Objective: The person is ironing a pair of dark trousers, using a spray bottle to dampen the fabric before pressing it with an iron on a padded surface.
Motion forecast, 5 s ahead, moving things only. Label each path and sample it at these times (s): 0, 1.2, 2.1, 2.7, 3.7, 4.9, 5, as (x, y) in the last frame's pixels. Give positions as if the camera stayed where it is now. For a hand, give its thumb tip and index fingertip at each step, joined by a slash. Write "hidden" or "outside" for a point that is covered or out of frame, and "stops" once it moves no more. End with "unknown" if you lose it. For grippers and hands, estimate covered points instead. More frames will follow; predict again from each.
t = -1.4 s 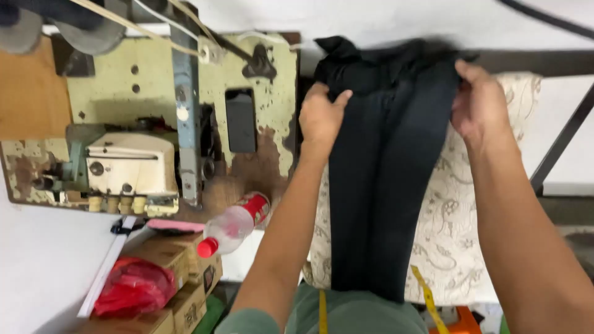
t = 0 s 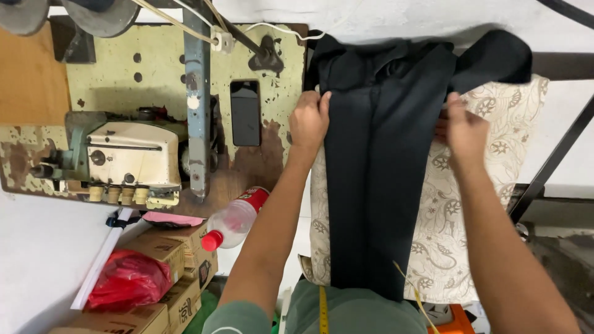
dark trousers: (381, 158) (386, 164) (385, 159) (398, 156) (385, 175) (389, 182) (390, 179)
plastic bottle with red cap: (235, 219) (235, 219) (235, 219) (236, 223) (411, 196) (416, 200) (415, 209)
left hand: (328, 95)/(319, 104) (349, 103)/(331, 99) (334, 106)/(319, 100) (361, 218)/(361, 202) (367, 109)/(381, 102) (364, 135)/(375, 129) (364, 141)/(375, 136)
right hand: (451, 95)/(445, 118) (456, 98)/(454, 98) (474, 106)/(483, 91) (239, 248)/(231, 203) (380, 195)/(412, 169) (374, 198)/(408, 185) (373, 206)/(406, 194)

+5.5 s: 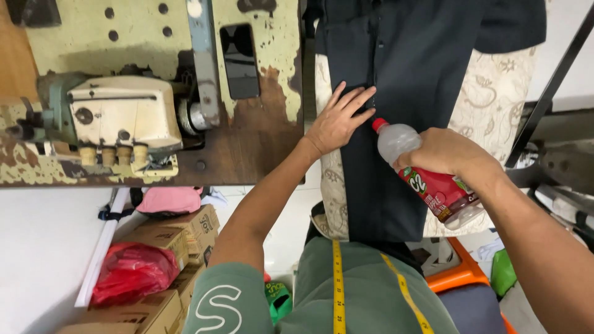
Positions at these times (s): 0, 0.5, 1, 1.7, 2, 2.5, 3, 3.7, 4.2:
dark trousers: (399, 93) (395, 121) (393, 162) (393, 121) (393, 121) (393, 103) (390, 102) (390, 102) (384, 103)
plastic bottle with red cap: (427, 173) (427, 232) (427, 281) (326, 210) (252, 170) (249, 163) stops
left hand: (363, 116)/(376, 109) (365, 169)/(378, 161) (368, 211)/(381, 205) (381, 233)/(377, 225) (360, 246)/(376, 238) (333, 58)/(334, 46) (374, 7)/(361, 13) (355, 2)/outside (364, 0)/(362, 12)
right hand: (389, 172)/(415, 159) (393, 233)/(417, 216) (397, 278)/(418, 260) (312, 231)/(331, 191) (251, 191)/(256, 141) (441, 78)/(459, 51) (446, 38)/(462, 8) (447, 39)/(460, 16) (383, 19)/(379, 25)

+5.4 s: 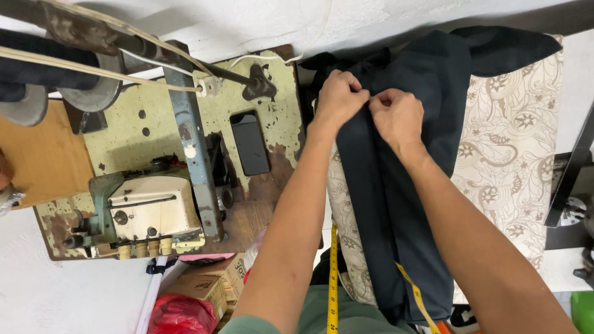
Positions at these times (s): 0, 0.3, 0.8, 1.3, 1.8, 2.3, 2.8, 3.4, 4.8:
dark trousers: (394, 176) (392, 177) (398, 162) (400, 160) (401, 178) (403, 223) (402, 212) (396, 186) (401, 224)
plastic bottle with red cap: (256, 250) (256, 250) (256, 250) (256, 250) (256, 250) (256, 250) (256, 250) (265, 245) outside
left hand: (366, 94)/(360, 92) (364, 82)/(358, 90) (367, 81)/(356, 86) (364, 46)/(356, 56) (380, 206)/(377, 193) (396, 298)/(399, 288) (397, 301)/(400, 293) (394, 294)/(399, 285) (383, 298)/(399, 293)
right hand: (377, 100)/(374, 101) (373, 101)/(373, 104) (382, 192)/(391, 172) (376, 246)/(383, 224) (401, 305)/(413, 278) (433, 296)/(432, 285) (435, 305)/(437, 302) (259, 258)/(274, 220) outside

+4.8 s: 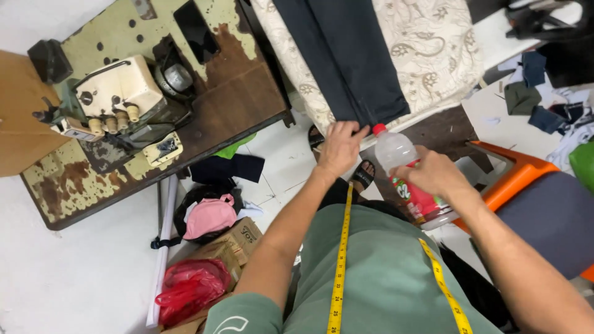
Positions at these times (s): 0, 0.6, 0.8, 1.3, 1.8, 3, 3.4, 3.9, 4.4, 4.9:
dark trousers: (343, 46) (335, 22) (328, 8) outside (335, 32) (329, 18) (328, 23) (342, 39) (339, 14) (339, 14)
plastic bottle with red cap: (411, 176) (373, 112) (357, 81) (333, 32) (423, 172) (216, 100) stops
metal clothes iron with black handle: (548, 19) (548, 19) (548, 19) (548, 19) (548, 19) (548, 19) outside (410, 150) (379, 125) (365, 99)
left hand: (357, 141)/(369, 129) (363, 141)/(368, 137) (362, 142)/(368, 130) (363, 144)/(372, 132) (352, 142)/(366, 131) (362, 139)/(364, 136) (362, 131)/(365, 123) (367, 132)/(358, 106) (345, 73)/(340, 57) (328, 37)/(317, 7)
right hand: (388, 174)/(408, 152) (354, 112)/(375, 95) (339, 83)/(363, 66) (314, 33)/(337, 19) (406, 164)/(422, 161) (344, 177)/(342, 176) (558, 9)/outside (394, 160)/(410, 130) (366, 121)/(385, 105) (349, 85)/(369, 70)

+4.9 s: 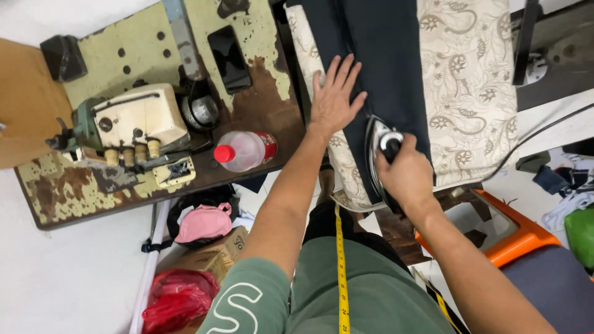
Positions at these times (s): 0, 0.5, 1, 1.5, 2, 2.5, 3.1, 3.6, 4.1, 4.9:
plastic bottle with red cap: (246, 150) (246, 150) (246, 150) (246, 150) (246, 150) (246, 150) (252, 132) outside (250, 5) (250, 5)
metal clothes iron with black handle: (388, 156) (381, 125) (387, 150) (376, 102) (375, 45) (376, 49) (383, 80) (387, 109) (377, 60) (419, 180)
black smartphone: (229, 59) (229, 59) (229, 59) (229, 59) (229, 59) (229, 59) (229, 59) (229, 59) (229, 59) (232, 46)
left hand: (365, 93)/(359, 61) (360, 75)/(355, 47) (358, 64)/(347, 30) outside outside (329, 92)/(319, 83) (276, 125)/(259, 131) (269, 3)/(231, 2) (284, 96)/(268, 84) (241, 49)/(202, 45)
right hand: (380, 152)/(403, 140) (375, 121)/(397, 108) (373, 138)/(394, 123) (357, 74)/(381, 60) (347, 7)/outside (349, 14)/(373, 12) (353, 56)/(379, 52) (358, 86)/(383, 73) (350, 30)/(372, 10) (393, 168)/(419, 157)

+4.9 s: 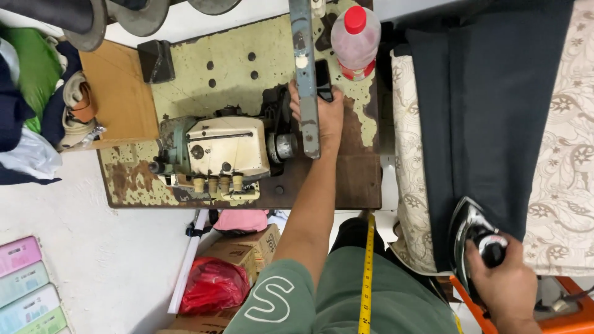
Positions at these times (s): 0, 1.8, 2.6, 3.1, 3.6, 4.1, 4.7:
dark trousers: (483, 130) (483, 130) (483, 130) (483, 130) (484, 151) (472, 133) (457, 139)
metal clothes iron with black handle: (483, 246) (483, 229) (474, 271) (472, 235) (472, 117) (469, 76) (464, 247)
left hand: (331, 89)/(295, 81) (461, 137)/(459, 120) (442, 256)/(437, 229) (443, 259)/(438, 229) (441, 253)/(439, 229) (442, 256)/(441, 232) (418, 227)/(421, 204)
right hand: (470, 248)/(502, 242) (470, 231)/(505, 225) (461, 269)/(490, 258) (459, 233)/(490, 223) (466, 104)/(496, 101) (462, 67)/(495, 62) (451, 251)/(483, 244)

